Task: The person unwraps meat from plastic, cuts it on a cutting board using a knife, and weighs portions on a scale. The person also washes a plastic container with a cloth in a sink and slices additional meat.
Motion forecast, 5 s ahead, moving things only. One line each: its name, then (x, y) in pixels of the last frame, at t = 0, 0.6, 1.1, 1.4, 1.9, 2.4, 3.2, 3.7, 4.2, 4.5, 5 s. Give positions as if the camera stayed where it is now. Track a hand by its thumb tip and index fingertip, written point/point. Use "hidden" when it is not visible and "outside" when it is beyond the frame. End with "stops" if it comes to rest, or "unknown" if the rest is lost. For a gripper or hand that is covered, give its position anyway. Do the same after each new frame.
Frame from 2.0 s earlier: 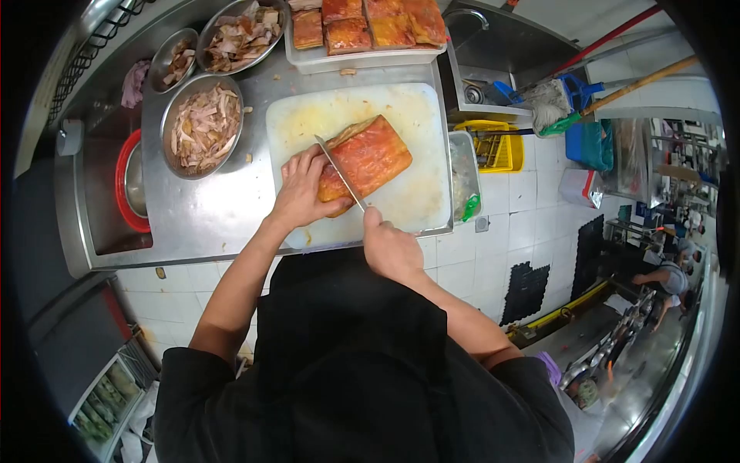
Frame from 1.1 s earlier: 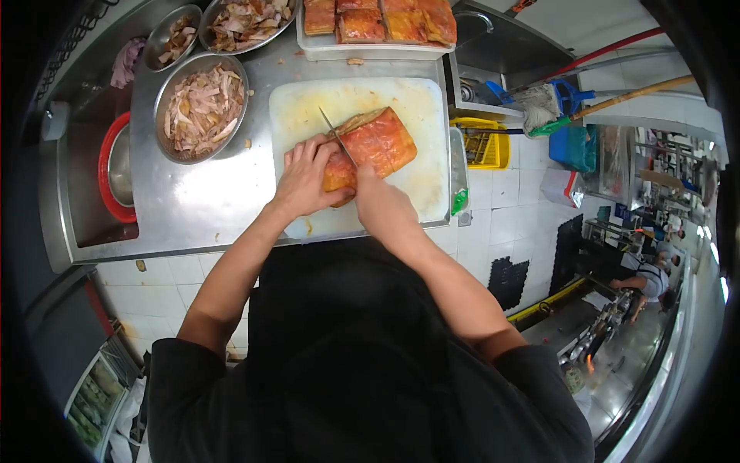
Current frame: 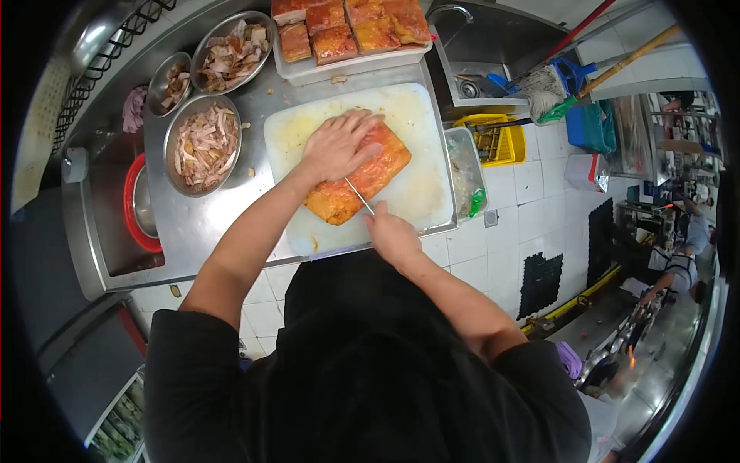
large kitchen knife: (357, 193) (348, 187) (376, 178) (379, 181) (356, 199) (338, 200) (339, 196) (353, 197) (357, 187) (346, 193) (351, 199)
left hand: (376, 142)/(373, 113) (310, 212)/(302, 187) (326, 225)/(343, 181) (328, 224)/(308, 183) (308, 190)/(299, 180) (320, 189)/(318, 179) (318, 185)/(318, 178) (285, 188)/(268, 185) (327, 224)/(323, 187) (328, 195)/(327, 180) (328, 200)/(328, 185)
right hand: (367, 219)/(381, 218) (377, 238)/(383, 234) (393, 222)/(396, 217) (399, 223)/(402, 216) (379, 242)/(385, 232) (378, 245)/(376, 234) (361, 237)/(361, 219) (380, 232)/(379, 219) (385, 222)/(385, 207) (380, 232)/(379, 217) (373, 233)/(370, 218)

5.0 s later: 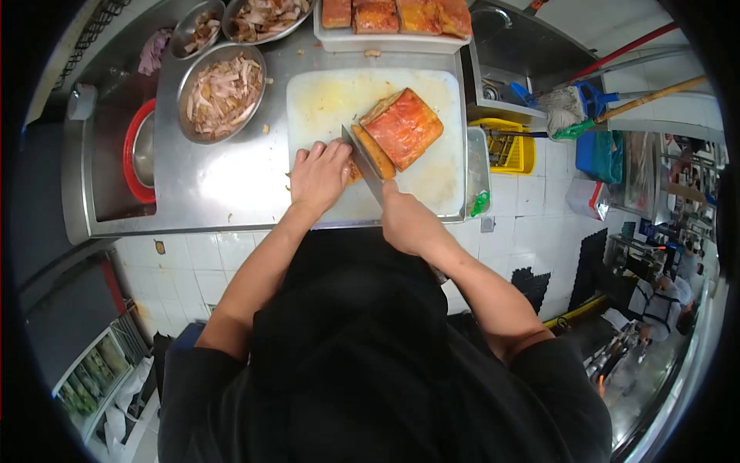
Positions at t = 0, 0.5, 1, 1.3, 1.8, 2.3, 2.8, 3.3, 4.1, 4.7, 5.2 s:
large kitchen knife: (368, 170) (373, 157) (372, 165) (353, 181) (345, 182) (348, 183) (320, 148) (344, 160) (351, 165) (347, 168) (340, 175)
square portion of roast pork: (345, 172) (328, 157) (323, 183) (332, 171) (324, 174) (324, 176) (326, 172) (332, 172) hidden hidden hidden
left hand: (343, 168)/(345, 153) (343, 178)/(325, 147) (320, 195)/(307, 161) (341, 190)/(324, 158) (318, 187)/(326, 158) (304, 155)/(304, 147) (330, 166)/(329, 156) (328, 166)/(324, 155) unknown
right hand: (385, 208)/(384, 193) (393, 199)/(394, 187) (391, 213)/(397, 195) (374, 233)/(382, 214) (367, 242)/(376, 222) (370, 241)/(379, 223) (351, 203)/(355, 190) (362, 199)/(369, 190) (378, 195)/(382, 182) (371, 196)/(372, 180) (367, 201)/(370, 192)

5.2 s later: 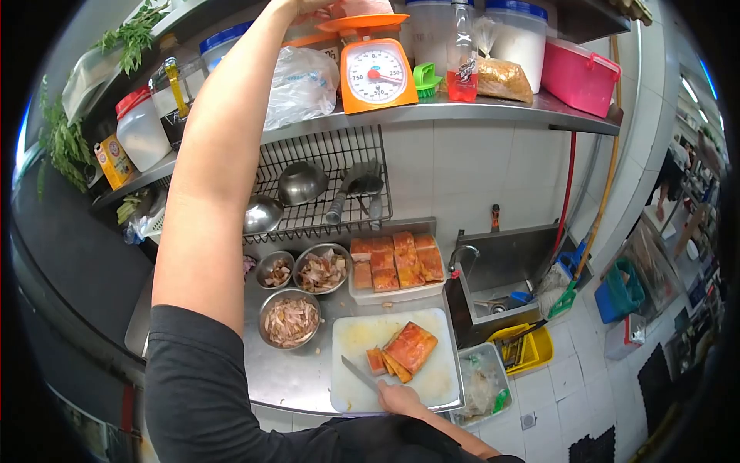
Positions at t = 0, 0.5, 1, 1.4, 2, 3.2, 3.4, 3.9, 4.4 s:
square portion of roast pork: (363, 8) (361, 183) (361, 264) (365, 262) (362, 262) (367, 335) stops
left hand: outside (281, 151)/(287, 125) (365, 274)/(361, 255) (370, 274)/(366, 247) (363, 274)/(359, 248) (365, 279)/(367, 267) (365, 280)/(368, 259) (362, 272)/(364, 265) (369, 290)/(363, 282)

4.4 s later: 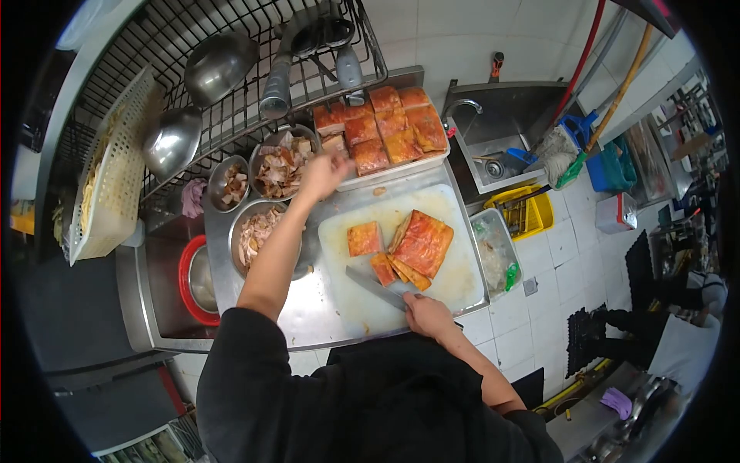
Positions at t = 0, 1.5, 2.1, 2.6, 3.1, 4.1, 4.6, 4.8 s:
large kitchen knife: (379, 291) (375, 290) (368, 288) (363, 285) hidden hidden hidden hidden
square portion of roast pork: (364, 238) (345, 167) stops
left hand: (353, 179)/(343, 170) (346, 186)/(347, 154) (328, 194)/(326, 181) (379, 451)/(381, 452) outside outside outside outside
right hand: (410, 312)/(410, 303) (412, 316)/(405, 307) (396, 322)/(383, 304) (377, 321)/(365, 309) outside/(337, 461) (312, 447)/(310, 444) stops

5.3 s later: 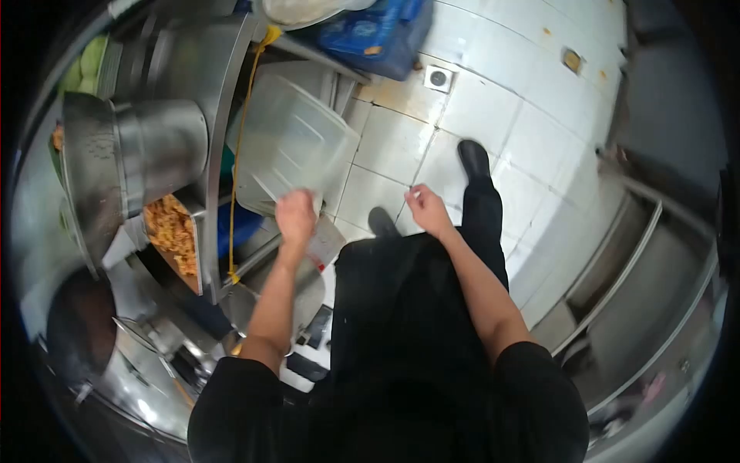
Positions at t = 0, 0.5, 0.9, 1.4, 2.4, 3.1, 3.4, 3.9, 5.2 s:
translucent plastic container: (291, 141) (612, 457) (682, 380) hidden (638, 414) (609, 414) stops
purple cloth: (654, 388) (654, 388) (654, 388) (655, 387) (597, 406) (672, 367) (678, 371) (686, 377) hidden
left hand: (308, 197)/(304, 200) (554, 438)/(553, 437) (695, 353)/(695, 343) unknown
right hand: (406, 198)/(413, 194) outside outside/(565, 462) (654, 410)/(652, 410) (595, 459)/(607, 442) (657, 421)/(652, 425) unknown

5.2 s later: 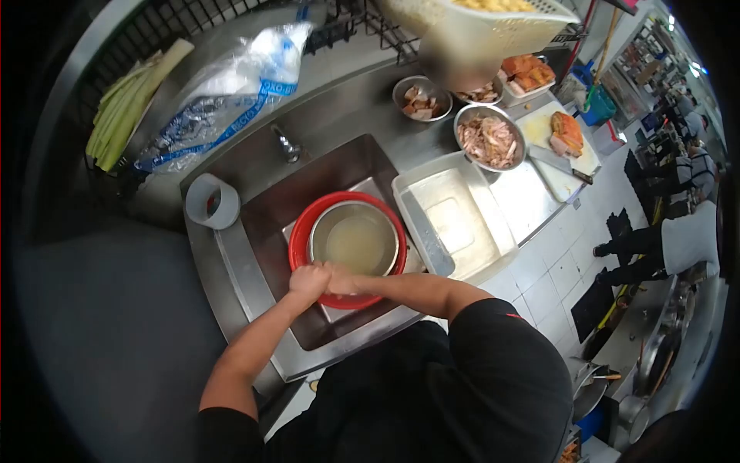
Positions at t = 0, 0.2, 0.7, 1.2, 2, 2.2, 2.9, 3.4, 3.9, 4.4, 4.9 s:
translucent plastic container: (454, 219) (454, 219) (454, 219) (454, 219) (454, 219) (454, 219) (454, 219) (452, 224) (349, 268) (336, 292) (324, 282)
purple cloth: hidden hidden (338, 271) (383, 279) (372, 295) (372, 301) (408, 337) (477, 331) (514, 252) (324, 200) (381, 306)
left hand: (327, 278)/(322, 271) (328, 292)/(325, 287) (333, 254)/(333, 251) (330, 208)/(332, 209) (321, 166)/(328, 182) (320, 161)/(323, 174) (334, 214)/(339, 215) (409, 190)/(409, 173) (329, 339)/(284, 325) (327, 358)/(276, 348) (283, 357)/(246, 329)
right hand: (322, 284)/(321, 280) (332, 291)/(334, 289) (347, 263)/(346, 256) (381, 283)/(389, 264) (367, 308)/(378, 282) (370, 305)/(378, 290) (417, 335)/(413, 325) (503, 332)/(491, 307) (538, 266)/(533, 221) (314, 201)/(318, 178) (342, 253)/(333, 220)

